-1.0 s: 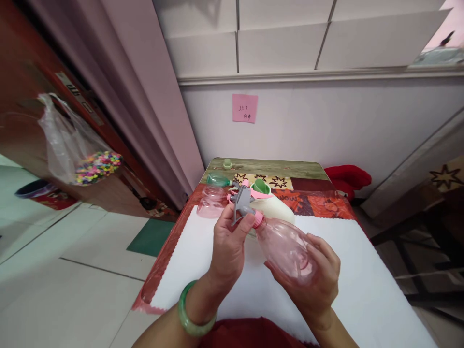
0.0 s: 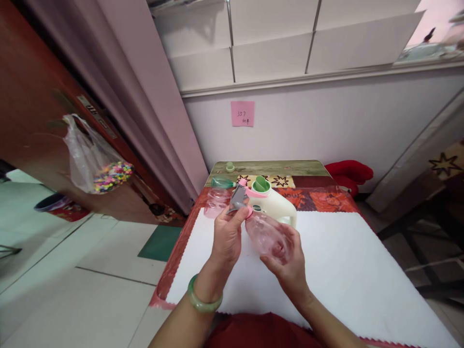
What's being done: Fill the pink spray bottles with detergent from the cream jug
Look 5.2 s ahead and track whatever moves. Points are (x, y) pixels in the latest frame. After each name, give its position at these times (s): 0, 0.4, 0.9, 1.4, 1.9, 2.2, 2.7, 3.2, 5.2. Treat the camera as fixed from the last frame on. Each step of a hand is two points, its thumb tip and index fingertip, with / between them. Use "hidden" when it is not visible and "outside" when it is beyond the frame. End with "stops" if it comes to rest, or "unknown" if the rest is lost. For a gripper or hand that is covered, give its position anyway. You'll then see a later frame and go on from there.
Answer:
pink translucent spray bottle: (269, 238) (259, 255) (250, 281) (236, 280) (212, 239) (217, 225) (216, 217) (221, 204) (221, 207)
grey and pink spray head with tube: (239, 197) (239, 206) (232, 233) (222, 234) (234, 236) (238, 224) (238, 216) (241, 207) (241, 207)
cream detergent jug with green spout: (276, 206) (276, 206) (276, 206) (276, 206) (276, 206) (276, 206) (276, 206) (276, 206) (194, 230)
left hand: (248, 206)/(245, 201) (238, 221)/(247, 212) (240, 251)/(240, 240) (237, 302)/(235, 260) (203, 248)/(215, 230) (216, 238)/(215, 212) (218, 227)/(212, 207) (224, 219)/(213, 194) (156, 224)/(168, 238)
right hand: (260, 253)/(280, 226) (268, 258)/(258, 238) (260, 286)/(252, 263) (254, 277)/(237, 275) (270, 279)/(269, 275) (270, 279)/(269, 276) (269, 279)/(268, 277) (271, 279)/(270, 271) (303, 278)/(302, 273)

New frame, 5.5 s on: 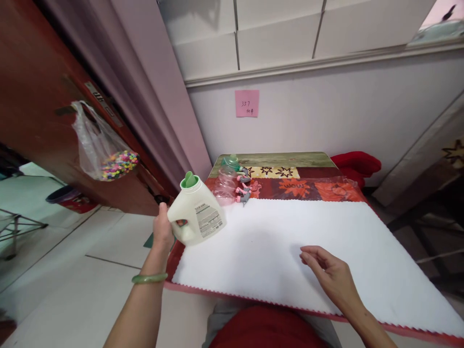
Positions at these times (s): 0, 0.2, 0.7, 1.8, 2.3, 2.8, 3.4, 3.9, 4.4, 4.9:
pink translucent spray bottle: (225, 195) (225, 195) (225, 195) (225, 195) (223, 195) (265, 197) (289, 199) (290, 214) (288, 205) (286, 207)
grey and pink spray head with tube: (245, 195) (245, 195) (245, 195) (245, 195) (246, 194) (258, 175) (271, 169) (264, 179) (270, 173) (274, 173)
left hand: (163, 203)/(173, 212) (187, 212)/(184, 208) (276, 176)/(286, 202) (278, 175)/(280, 195) (239, 196)/(244, 193) (268, 186)/(264, 182) (272, 173)/(286, 179) (273, 174)/(283, 178) (284, 177)/(280, 181) (278, 178)/(281, 178)
right hand: (304, 256)/(303, 253) (307, 244)/(304, 246) (302, 177)/(297, 201) (292, 171)/(289, 194) (311, 216)/(312, 232) (296, 213)/(303, 202) (301, 201)/(286, 194) (309, 209)/(266, 221) (281, 215)/(290, 202) (295, 209)/(282, 204)

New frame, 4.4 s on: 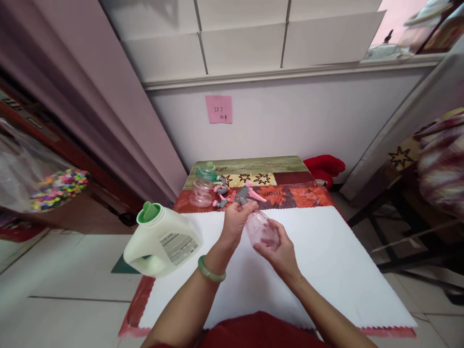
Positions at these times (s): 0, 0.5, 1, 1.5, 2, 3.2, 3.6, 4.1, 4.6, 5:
pink translucent spray bottle: (262, 232) (259, 237) (261, 235) (251, 218) (248, 226) (252, 217) stops
grey and pink spray head with tube: (244, 194) (248, 195) (250, 197) (266, 188) (282, 179) (316, 221) (318, 224) stops
cream detergent jug with green spout: (162, 243) (162, 243) (162, 243) (162, 243) (162, 243) (162, 243) (162, 243) (162, 243) (182, 232) (196, 225)
left hand: (257, 203)/(254, 204) (251, 204)/(255, 202) (252, 203)/(257, 206) (265, 231)/(245, 205) (248, 230)/(246, 212) (259, 224)/(248, 209) unknown
right hand: (256, 244)/(266, 223) (269, 238)/(258, 227) (261, 242)/(266, 227) (267, 211)/(269, 203) (273, 185)/(271, 185) (327, 222)/(328, 223) (295, 233)/(295, 233) (232, 259)/(229, 258) (187, 257)/(202, 214) (196, 232)/(205, 210)

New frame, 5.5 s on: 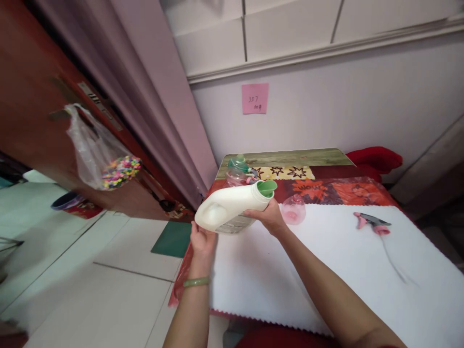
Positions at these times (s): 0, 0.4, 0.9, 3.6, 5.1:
left hand: (194, 216)/(208, 208) (208, 210)/(216, 199) (197, 215)/(205, 202) (200, 200)/(207, 192) (204, 199)/(209, 190)
right hand: (244, 213)/(250, 195) (251, 209)/(258, 195) (265, 202)/(260, 194) (289, 199)/(275, 201) (291, 198)/(276, 199)

